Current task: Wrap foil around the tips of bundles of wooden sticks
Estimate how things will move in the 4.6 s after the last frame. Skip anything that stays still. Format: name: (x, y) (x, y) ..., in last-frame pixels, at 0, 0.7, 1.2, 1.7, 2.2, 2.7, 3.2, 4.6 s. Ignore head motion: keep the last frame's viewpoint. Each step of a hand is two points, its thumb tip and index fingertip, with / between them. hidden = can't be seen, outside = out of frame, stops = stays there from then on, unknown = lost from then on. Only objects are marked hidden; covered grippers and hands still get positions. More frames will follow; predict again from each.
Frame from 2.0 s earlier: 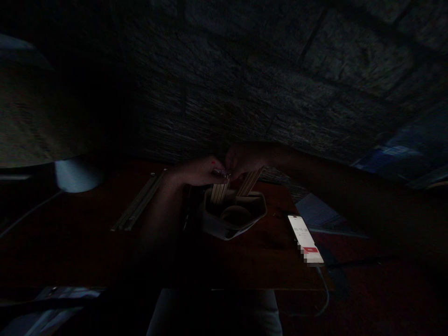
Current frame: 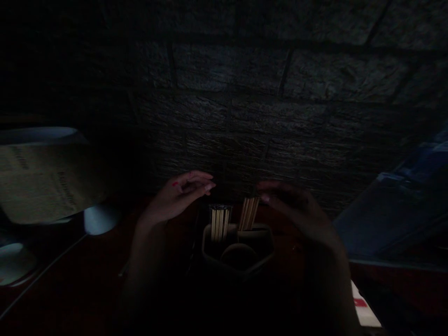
left hand: (213, 186)/(213, 179) (207, 203)/(212, 193) (222, 224)/(223, 214) (224, 224)/(224, 215) (224, 224)/(226, 216) (224, 224)/(226, 217) stops
right hand: (262, 197)/(259, 187) (266, 208)/(262, 192) (247, 238)/(233, 219) (260, 230)/(260, 217) (226, 254)/(222, 237) (220, 262)/(219, 234) (221, 265)/(221, 235) (219, 265)/(219, 238)

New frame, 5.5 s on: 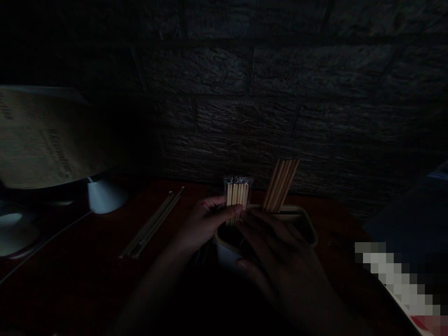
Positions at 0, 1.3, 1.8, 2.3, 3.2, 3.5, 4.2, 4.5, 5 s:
left hand: (244, 205)/(245, 205) (243, 208)/(240, 198) (247, 208)/(241, 191) (243, 205)/(241, 192) (236, 201)/(237, 192) (240, 205)/(239, 194) (240, 205)/(240, 190) (239, 202)/(240, 189) (238, 200)/(236, 188)
right hand: (238, 257)/(237, 223) (303, 170)/(337, 123) (309, 198)/(282, 190) (313, 197)/(279, 192) (308, 200)/(274, 199) (308, 198)/(274, 198) (310, 194)/(276, 195) (312, 194)/(278, 196) (322, 162)/(317, 136)

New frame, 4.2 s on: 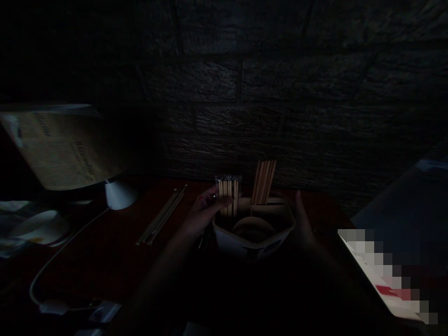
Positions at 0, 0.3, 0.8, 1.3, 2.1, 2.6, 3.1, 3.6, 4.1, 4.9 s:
wrapped pair of wooden chopsticks: hidden hidden hidden (207, 202) hidden (117, 221) (146, 214) (143, 211) stops
wrapped pair of wooden chopsticks: hidden hidden hidden hidden hidden hidden hidden (155, 215) (189, 207) (229, 196)
left hand: (233, 199)/(234, 186) (232, 196)/(233, 186) (231, 194)/(231, 185) (234, 195)/(235, 189) (162, 197)/(193, 171) (149, 206)/(150, 205) (161, 212)/(164, 210) (162, 207)/(161, 210) (191, 201)/(194, 194) (233, 201)/(238, 193)
right hand: (292, 188)/(265, 190) (294, 188)/(267, 191) (284, 165)/(283, 144) (226, 178)/(235, 166) (190, 45)/(187, 108) (303, 168)/(301, 180) (285, 201)/(289, 209) (286, 204)/(289, 206) (327, 177)/(321, 190) (237, 172)/(234, 171)

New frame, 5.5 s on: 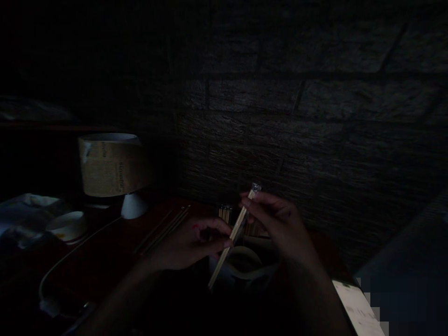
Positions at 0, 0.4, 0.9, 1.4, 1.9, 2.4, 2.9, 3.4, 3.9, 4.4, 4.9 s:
wrapped pair of wooden chopsticks: (234, 236) (233, 228) (243, 171) (229, 211) (228, 224) (226, 223) (228, 221) (231, 223) stops
bundle of wrapped pale chopsticks: (225, 216) (225, 216) (225, 216) (224, 224) stops
left hand: (232, 245)/(233, 244) (229, 238)/(230, 240) (218, 193)/(217, 182) (227, 219)/(237, 206) (229, 220)/(235, 216) (228, 219)/(235, 219) (228, 218)/(234, 217) (230, 218)/(237, 217) (230, 218)/(236, 218) (228, 216)/(235, 205) (240, 217)/(247, 204)
right hand: (244, 202)/(241, 198) (246, 198)/(247, 192) (257, 142)/(252, 137) (235, 194)/(236, 191) (234, 212)/(234, 212) (236, 210)/(233, 210) (236, 205)/(233, 207) (240, 206)/(237, 208) (238, 213)/(235, 214) (238, 195)/(241, 186) (247, 214)/(237, 210)

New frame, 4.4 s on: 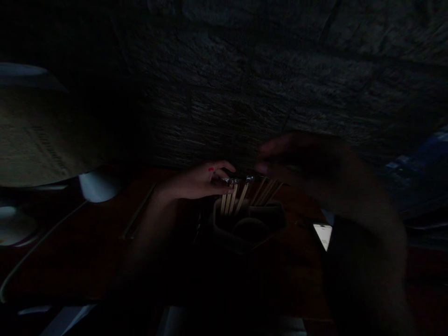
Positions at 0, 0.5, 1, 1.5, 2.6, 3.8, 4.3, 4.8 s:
left hand: (233, 191)/(237, 175) (247, 190)/(251, 174) (230, 195)/(232, 189) (233, 191)/(233, 192) (234, 191)/(236, 191) (234, 190)/(235, 187) stops
right hand: (258, 172)/(258, 157) (258, 188)/(243, 183) (240, 199)/(231, 194) (243, 197)/(236, 189) (238, 199)/(229, 194) (239, 200)/(231, 198) (249, 192)/(243, 190) (244, 192)/(235, 187)

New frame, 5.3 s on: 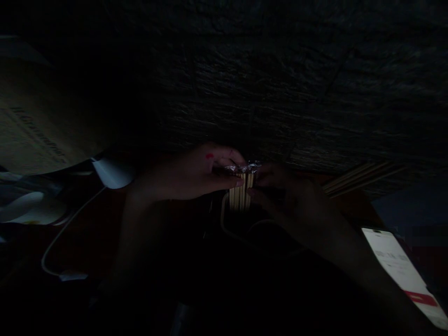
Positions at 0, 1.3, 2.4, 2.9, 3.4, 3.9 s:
right hand: (253, 188)/(246, 176) (251, 190)/(239, 185) (248, 192)/(241, 180) (246, 191)/(241, 184) (245, 194)/(240, 182) (252, 195)/(245, 189)

